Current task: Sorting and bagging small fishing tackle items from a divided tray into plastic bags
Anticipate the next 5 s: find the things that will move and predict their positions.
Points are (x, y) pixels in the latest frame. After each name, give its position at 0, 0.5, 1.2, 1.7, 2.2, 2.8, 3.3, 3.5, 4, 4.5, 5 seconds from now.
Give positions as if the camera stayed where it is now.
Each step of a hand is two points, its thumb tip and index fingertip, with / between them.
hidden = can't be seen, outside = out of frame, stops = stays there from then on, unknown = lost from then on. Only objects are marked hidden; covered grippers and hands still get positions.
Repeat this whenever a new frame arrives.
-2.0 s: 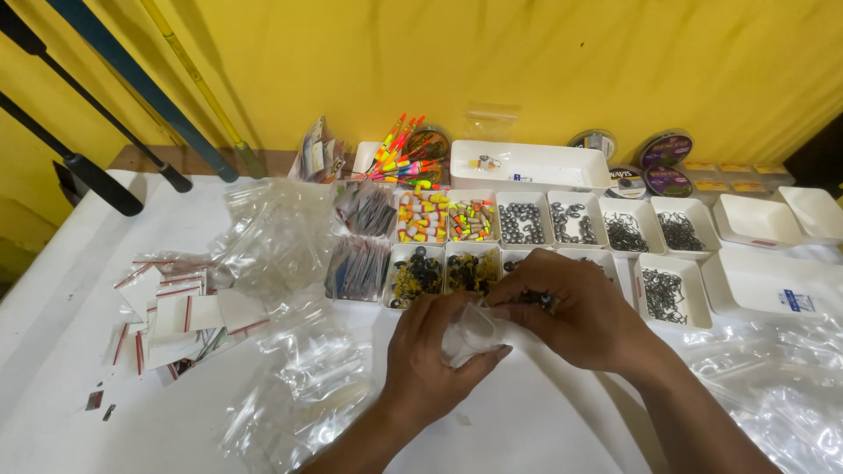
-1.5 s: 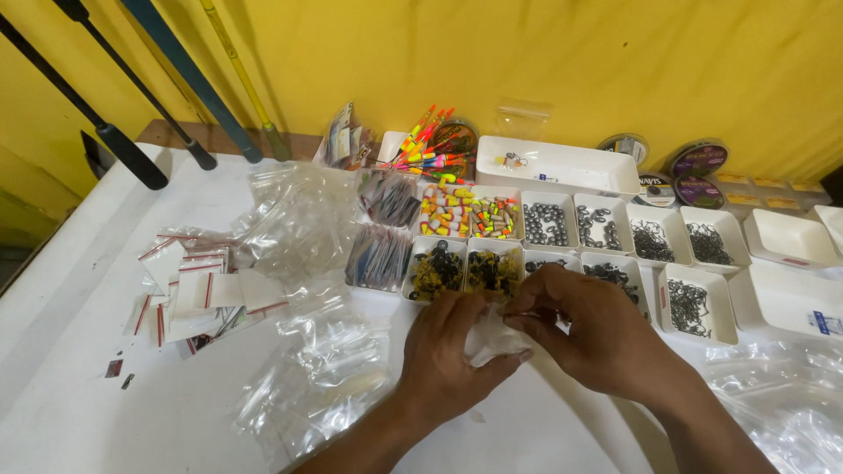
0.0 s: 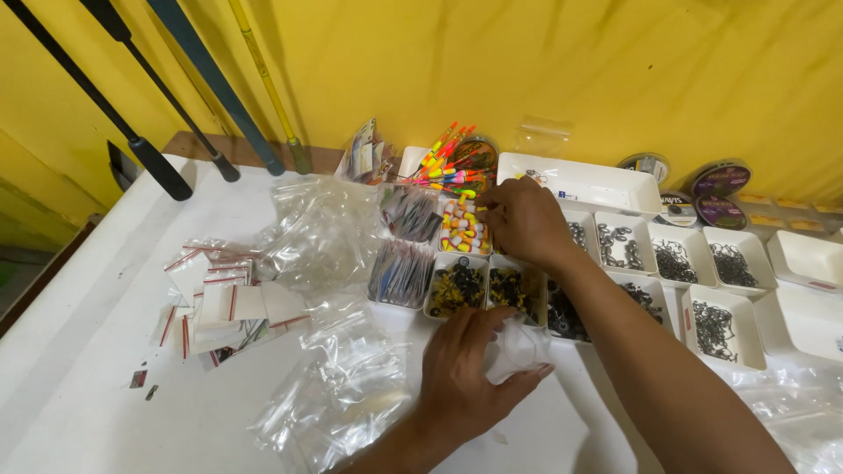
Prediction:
small clear zip bag: (516, 350) (518, 354) (536, 357) (563, 374) (619, 379) (611, 372) (595, 366) (594, 366) (592, 365) (586, 358) (581, 357)
small yellow, white and orange float: hidden (560, 297) (515, 373) (541, 378) (585, 391) (586, 391) (574, 387) (573, 387) (571, 384) (564, 376) (584, 374)
left hand: (549, 364)/(515, 316) (548, 360)/(510, 311) (553, 374)/(522, 316) (576, 390)/(550, 325) (624, 404)/(589, 328) (626, 393)/(588, 330) (620, 384)/(578, 326) (620, 383)/(574, 322) (615, 379)/(570, 320) (607, 376)/(545, 307) (554, 339)/(547, 329)
right hand: (483, 214)/(480, 202) (583, 291)/(565, 279) (649, 269)/(644, 256) (729, 262)/(718, 256) (676, 262)/(674, 259) (691, 238)/(706, 250) (687, 264)/(689, 270) (644, 316)/(642, 318) (599, 347)/(588, 347) (584, 387)/(581, 348) (592, 336)/(603, 302)

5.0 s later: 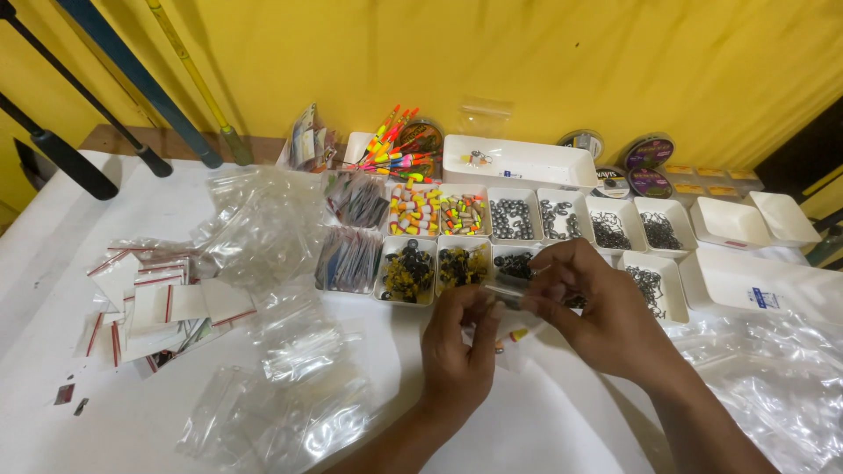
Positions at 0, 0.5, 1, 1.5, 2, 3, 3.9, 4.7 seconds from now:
small clear zip bag: (511, 320) (514, 297) (491, 272) (495, 116) (484, 123) (487, 133) stops
small clear zip bag: hidden hidden hidden hidden hidden hidden (418, 307) (488, 278)
small yellow, white and orange float: (515, 336) (524, 309) (511, 283) (512, 128) (487, 146) (492, 153) stops
left hand: (493, 308)/(487, 299) (494, 306)/(481, 295) (497, 306)/(478, 284) (506, 308)/(502, 315) (502, 306)/(498, 311) (373, 403)/(355, 334) (412, 286)/(418, 268) (436, 240)/(477, 227)
right hand: (531, 304)/(539, 270) (532, 287)/(537, 287) (531, 267)/(537, 256) (521, 116)/(529, 108) (498, 134)/(516, 114) (562, 228)/(573, 210) (550, 260)/(555, 242) (509, 291)/(513, 296)

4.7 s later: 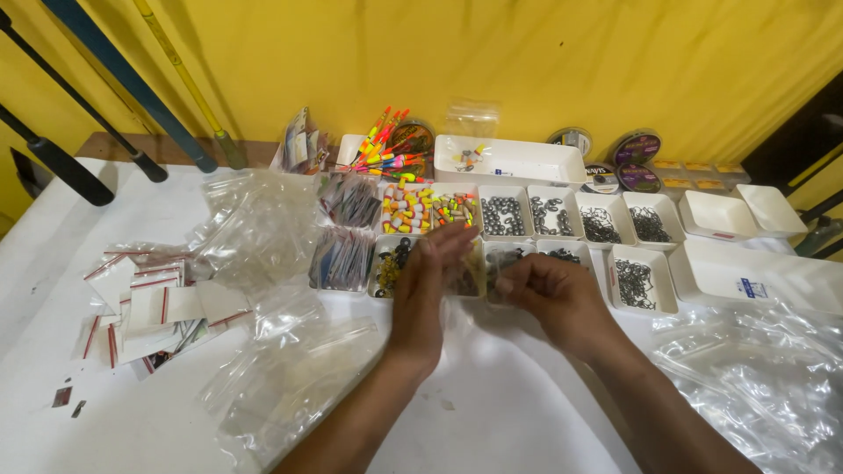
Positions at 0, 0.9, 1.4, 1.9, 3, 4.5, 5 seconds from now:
small clear zip bag: (477, 274) (505, 309) (502, 305) (518, 311) (506, 290) (501, 304) (509, 315)
left hand: (423, 237)/(465, 224) (524, 333)/(514, 272) (506, 321)/(501, 264) (518, 326)/(511, 284) (509, 316)/(492, 260) (504, 334)/(496, 277) (534, 333)/(498, 288)
right hand: (499, 287)/(503, 292) (502, 307)/(535, 318) (523, 304)/(516, 292) (514, 301)/(507, 303) (529, 296)/(535, 250) (523, 331)/(502, 330) (538, 332)/(517, 325)

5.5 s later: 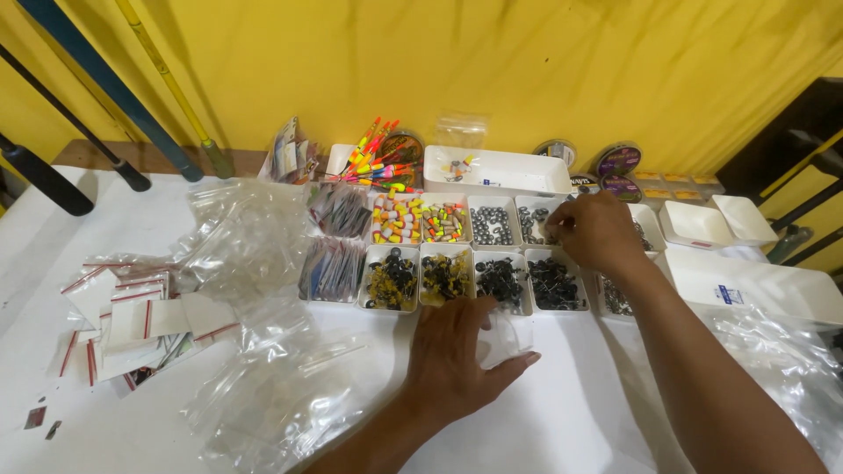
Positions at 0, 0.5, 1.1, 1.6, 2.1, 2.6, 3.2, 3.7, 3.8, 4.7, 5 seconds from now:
small clear zip bag: (506, 337) (495, 330) (486, 322) (481, 317) (478, 310) (475, 308) (478, 312) (479, 318) (479, 320) (494, 331) (494, 331)
small orange and yellow float: hidden hidden hidden hidden hidden hidden (495, 291) (462, 339) (461, 341) (475, 347) (475, 347)
left hand: (535, 357)/(492, 308) (530, 346)/(486, 298) (521, 337)/(477, 296) (513, 327)/(468, 310) (505, 320)/(460, 287) (504, 322)/(460, 285) (513, 321)/(462, 285) (515, 326)/(465, 283) (517, 330)/(467, 289) (532, 344)/(487, 298) (531, 343)/(486, 295)
right hand: (556, 225)/(552, 225) (541, 221)/(540, 217) (514, 287)/(511, 282) (489, 278)/(490, 278) (399, 214)/(395, 204) (393, 205)/(391, 200) (503, 289)/(507, 285) (526, 269)/(511, 260) (539, 234)/(534, 229) (580, 233)/(589, 233) (587, 221)/(598, 223)

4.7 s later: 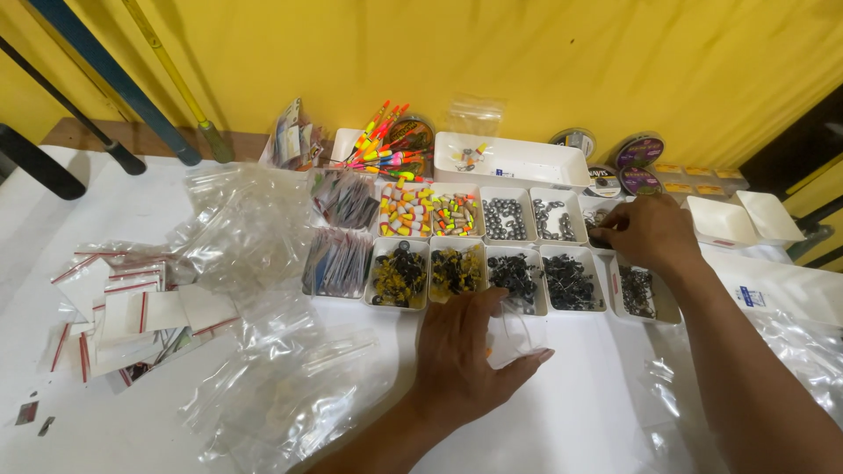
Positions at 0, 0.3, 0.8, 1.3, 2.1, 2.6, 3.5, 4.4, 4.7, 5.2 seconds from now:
right hand: (596, 229)/(605, 228) (604, 216)/(615, 218) (614, 213)/(621, 223) (604, 218)/(605, 234) (518, 330)/(529, 324) (599, 234)/(607, 233) (629, 220)/(617, 227) (629, 207)/(626, 211) (625, 213)/(627, 216) (578, 239)/(578, 243)

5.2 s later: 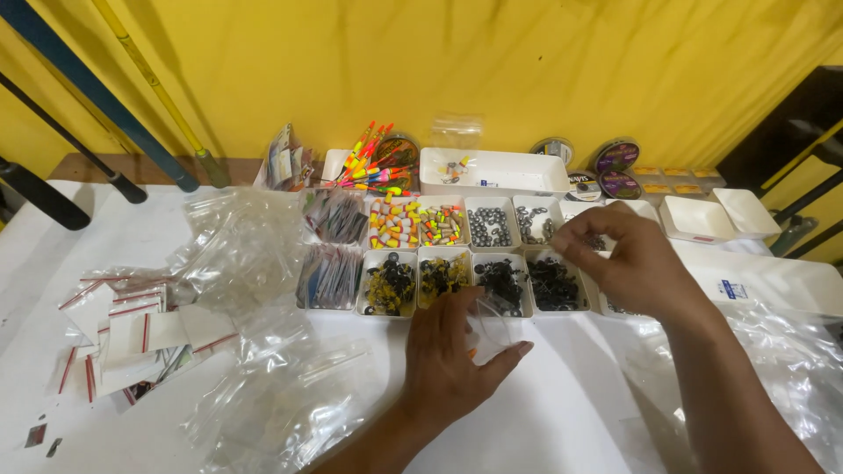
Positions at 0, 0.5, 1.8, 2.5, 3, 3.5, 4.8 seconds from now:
small clear zip bag: (490, 328) (492, 323) (493, 333) (473, 315) (472, 290) (528, 129) (460, 153)
small orange and yellow float: (472, 353) (471, 349) (474, 353) hidden hidden (518, 157) (462, 172)
left hand: (530, 344)/(480, 295) (524, 340)/(477, 292) (529, 345)/(481, 293) (500, 320)/(459, 281) (470, 304)/(440, 271) (392, 250)/(410, 253) (345, 229)/(369, 243)
right hand: (555, 241)/(556, 245) (526, 300)/(530, 308) (509, 317)/(507, 323) (501, 312)/(496, 305) (497, 280)/(493, 282) (546, 127)/(547, 124) (523, 232)/(529, 217)

